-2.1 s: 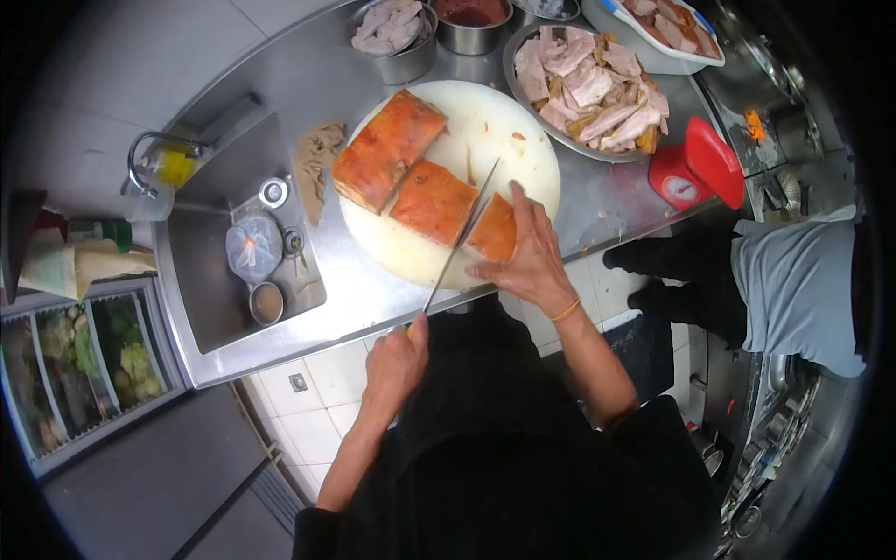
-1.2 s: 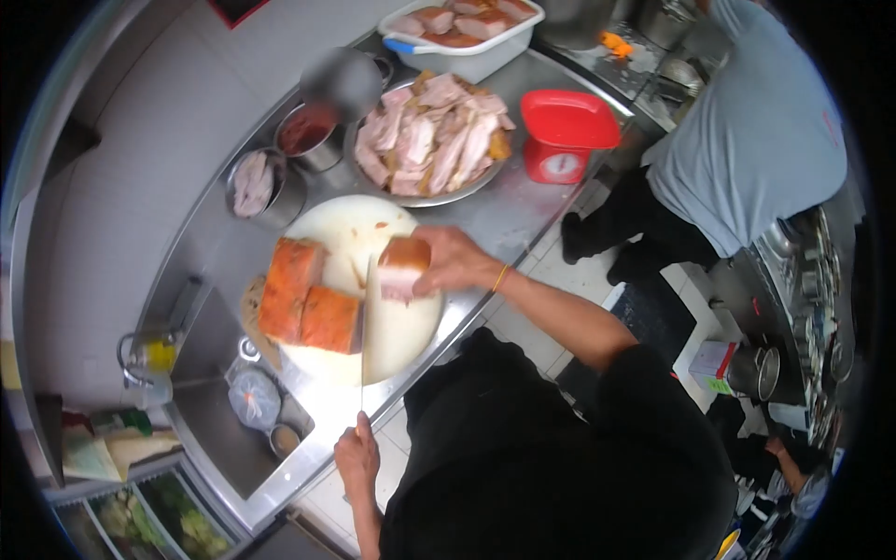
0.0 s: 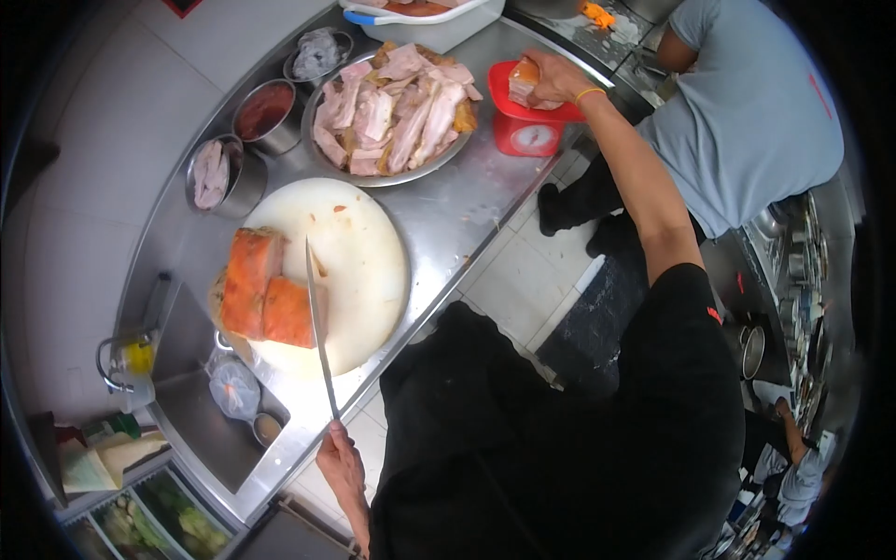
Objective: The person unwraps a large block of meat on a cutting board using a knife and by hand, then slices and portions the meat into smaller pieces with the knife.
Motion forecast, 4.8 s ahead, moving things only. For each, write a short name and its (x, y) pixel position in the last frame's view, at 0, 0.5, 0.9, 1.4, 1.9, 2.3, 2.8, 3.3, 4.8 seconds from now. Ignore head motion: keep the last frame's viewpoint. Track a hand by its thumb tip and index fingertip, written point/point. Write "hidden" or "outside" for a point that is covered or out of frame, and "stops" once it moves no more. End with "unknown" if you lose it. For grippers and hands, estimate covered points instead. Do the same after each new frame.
long knife with yellow handle: (321, 343) (309, 356) (315, 351) (328, 345) (335, 346) (335, 325) (343, 325) (347, 322) (339, 339)
small chunk of roast pork: (531, 83) (382, 226) (353, 294) stops
thin pink pork slice: hidden hidden hidden hidden hidden hidden hidden (332, 318) (352, 141)
left hand: (331, 421)/(351, 445) (324, 427)/(355, 444) (327, 433)/(354, 453) (338, 423)/(353, 447) (341, 427)/(357, 454) (345, 397)/(357, 425) (351, 395)/(364, 420) (355, 386)/(370, 412) (343, 425)/(357, 447)
right hand: (532, 105)/(524, 58) (370, 218)/(360, 201) (344, 286)/(333, 251) (340, 300)/(333, 275) (341, 298)/(333, 275) (341, 301)/(334, 276) (341, 298)/(334, 278) (341, 298)/(336, 273) (353, 121)/(347, 119)

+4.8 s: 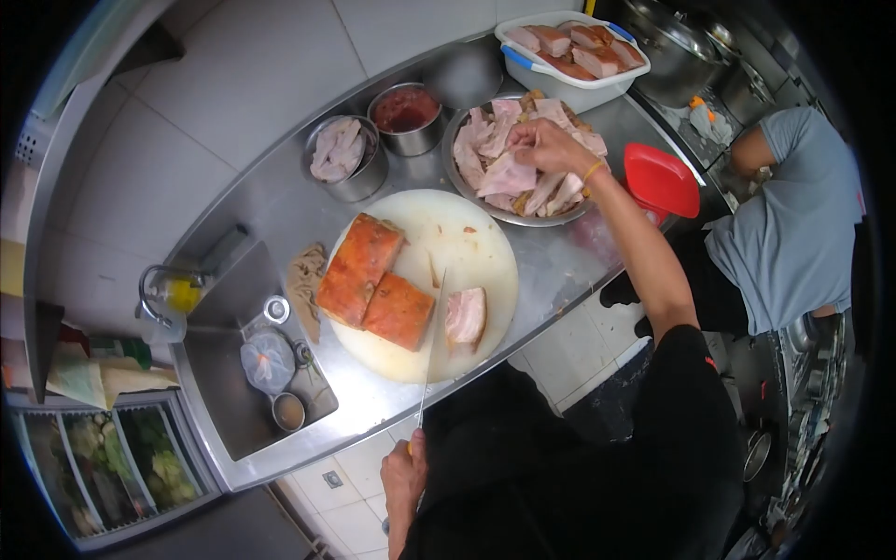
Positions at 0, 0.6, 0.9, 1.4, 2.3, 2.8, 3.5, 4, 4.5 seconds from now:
long knife with yellow handle: (434, 350) (426, 358) (426, 354) (424, 355) (443, 346) (449, 319) (443, 357) (432, 355) (445, 346)
small chunk of roast pork: (466, 316) (466, 324) (480, 303) (474, 294) (472, 318) (472, 319) (471, 320) (483, 317) (483, 317)
small pork trimming: hidden hidden hidden hidden hidden hidden hidden (460, 269) (488, 219)
left hand: (417, 431)/(415, 455) (414, 429)/(415, 454) (404, 433)/(402, 457) (400, 435)/(409, 458) (426, 418)/(424, 442) (433, 376)/(432, 403) (429, 424)/(424, 450) (423, 420)/(409, 436) (430, 421)/(411, 441)
right hand: (518, 159)/(511, 154) (488, 321)/(451, 310) (487, 313)/(489, 293) (483, 315)/(473, 275) (470, 338)/(462, 307) (468, 337)/(458, 309) (464, 337)/(460, 307) (459, 277)/(464, 254) (487, 223)/(488, 211)

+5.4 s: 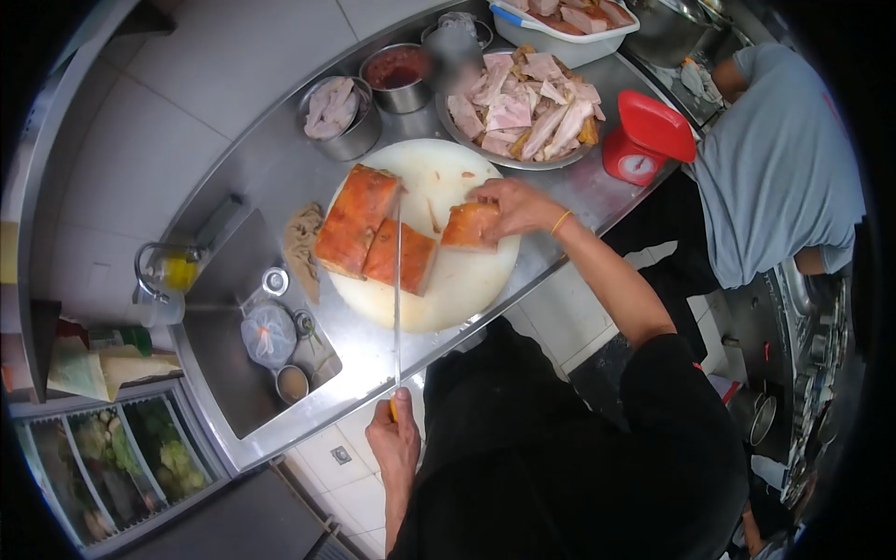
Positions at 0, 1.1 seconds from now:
long knife with yellow handle: (398, 301) (437, 273)
small chunk of roast pork: (472, 227) (468, 273)
left hand: (398, 389)/(403, 415) (432, 343)/(443, 368)
right hand: (490, 241)/(473, 200) (462, 286)/(459, 246)

